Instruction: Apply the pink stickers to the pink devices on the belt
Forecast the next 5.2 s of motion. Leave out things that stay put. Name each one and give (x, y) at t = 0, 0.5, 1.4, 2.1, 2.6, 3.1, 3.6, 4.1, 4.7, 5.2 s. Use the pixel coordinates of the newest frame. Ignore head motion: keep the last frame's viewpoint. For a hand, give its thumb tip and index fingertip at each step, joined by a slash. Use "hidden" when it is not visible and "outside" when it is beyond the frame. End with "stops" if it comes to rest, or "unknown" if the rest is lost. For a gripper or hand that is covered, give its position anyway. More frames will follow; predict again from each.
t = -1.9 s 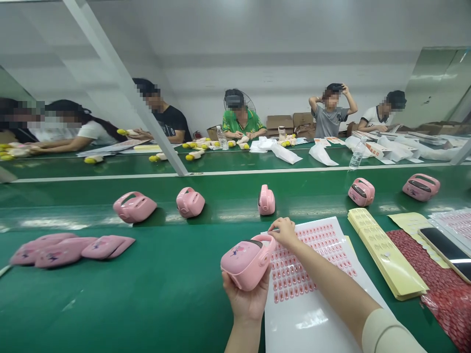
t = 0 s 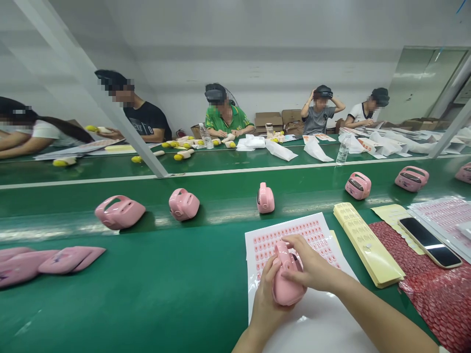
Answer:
pink toy speaker with handle: (288, 277) (289, 287) (302, 187) (323, 187) stops
pink toy speaker with handle: (266, 199) (266, 199) (266, 199) (264, 274) (266, 273) (267, 272) (272, 273) (273, 274) (270, 273) (259, 271)
left hand: (292, 291)/(278, 262) (296, 320)/(274, 262) (306, 300)/(314, 285) (233, 285)/(255, 255) unknown
right hand: (286, 275)/(279, 246) (291, 256)/(300, 259) (286, 188)/(289, 184) (287, 262)/(287, 268) (368, 244)/(366, 248) (365, 241)/(366, 246) (275, 266)/(281, 267) (277, 266)/(283, 270) (278, 268)/(279, 273) (376, 217)/(375, 222)

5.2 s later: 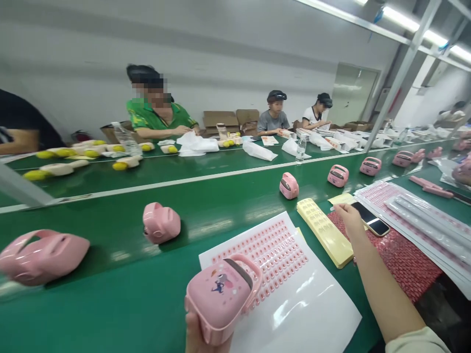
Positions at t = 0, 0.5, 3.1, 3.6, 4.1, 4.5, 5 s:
pink toy speaker with handle: (221, 294) (210, 304) (118, 343) stops
white sheet of pink stickers: (283, 289) (283, 289) (286, 296) (280, 296) (279, 298) (278, 299) (275, 302)
left hand: (187, 308)/(202, 283) (173, 310)/(195, 285) (273, 273)/(257, 239) (268, 267)/(253, 237) (265, 268)/(259, 234) (275, 262)/(271, 234) (269, 254)/(265, 236)
right hand: (331, 206)/(332, 211) (330, 221)/(331, 222) unknown

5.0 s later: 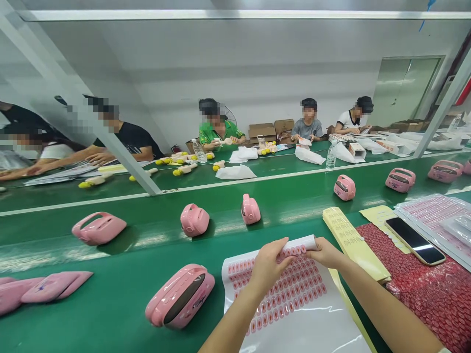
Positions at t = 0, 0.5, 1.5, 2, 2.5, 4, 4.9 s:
white sheet of pink stickers: (291, 304) (289, 302) (294, 304) (298, 305) (301, 309) (291, 306) (287, 305)
left hand: (291, 257)/(288, 239) (288, 260)/(292, 246) (278, 258)/(285, 256) (295, 255)/(294, 257) (306, 259)/(303, 270) (255, 257)/(237, 263) (249, 246)/(235, 258)
right hand: (300, 255)/(295, 257) (307, 255)/(310, 243) (303, 243)/(300, 249) (306, 242)/(304, 247) (309, 254)/(304, 259) (325, 232)/(336, 238) (323, 237)/(318, 236)

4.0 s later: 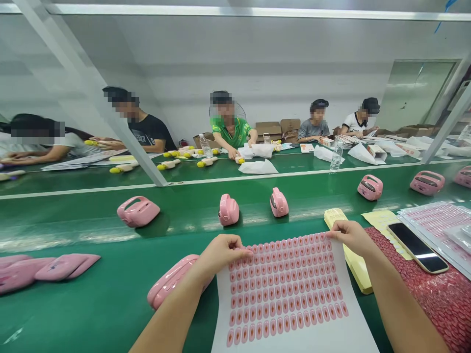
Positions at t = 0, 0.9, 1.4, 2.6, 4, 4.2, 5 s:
pink toy speaker with handle: (279, 203) (279, 203) (279, 203) (265, 267) (262, 269) stops
white sheet of pink stickers: (288, 304) (282, 305) (295, 302) (299, 300) stops
left hand: (255, 254)/(237, 258) (249, 243)/(235, 254) (271, 266)/(266, 250) (244, 282)/(254, 258) (243, 258)/(255, 250) stops
right hand: (326, 233)/(336, 240) (323, 238)/(318, 237) (311, 248)/(308, 235) (295, 250)/(292, 250) (363, 242)/(363, 246) (363, 241)/(363, 244) (331, 241)/(334, 246)

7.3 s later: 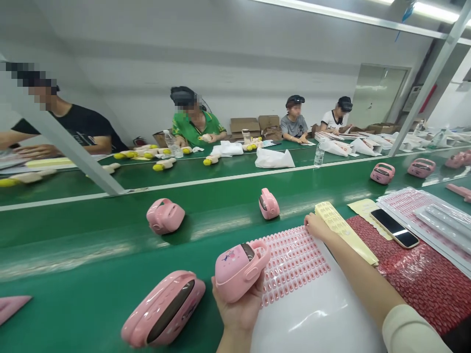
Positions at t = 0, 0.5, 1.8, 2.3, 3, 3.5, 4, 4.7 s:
pink toy speaker with handle: (240, 270) (240, 270) (244, 270) (264, 268) (280, 273) (279, 273) (278, 276) (267, 207)
left hand: (218, 273)/(235, 255) (217, 275)/(238, 254) (226, 279)/(245, 256) (260, 276)/(253, 252) (284, 295)/(268, 262) (284, 295)/(268, 263) (284, 296)/(264, 263) (288, 287)/(284, 267)
right hand: (309, 226)/(304, 227) (254, 263)/(261, 263) (310, 221)/(304, 215) (300, 223)/(298, 224) (276, 265)/(281, 266) (279, 268)/(280, 272) (272, 273)/(267, 237) (273, 205)/(274, 204)

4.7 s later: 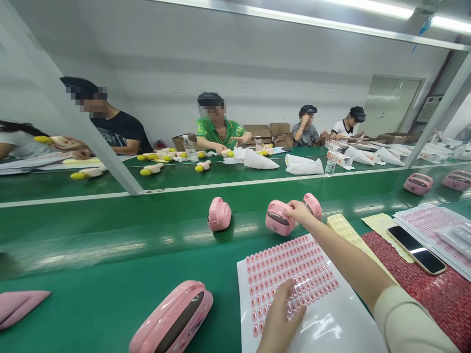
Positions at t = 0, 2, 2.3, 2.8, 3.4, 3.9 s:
pink toy speaker with handle: (280, 218) (313, 206) stops
pink toy speaker with handle: (313, 206) hidden (290, 294) (296, 300) (291, 299) (276, 288)
right hand: (285, 215)/(285, 213) (360, 246)/(362, 251) (360, 246)/(364, 250) (290, 291)/(295, 291) (286, 291)/(290, 297) (352, 243)/(353, 247)

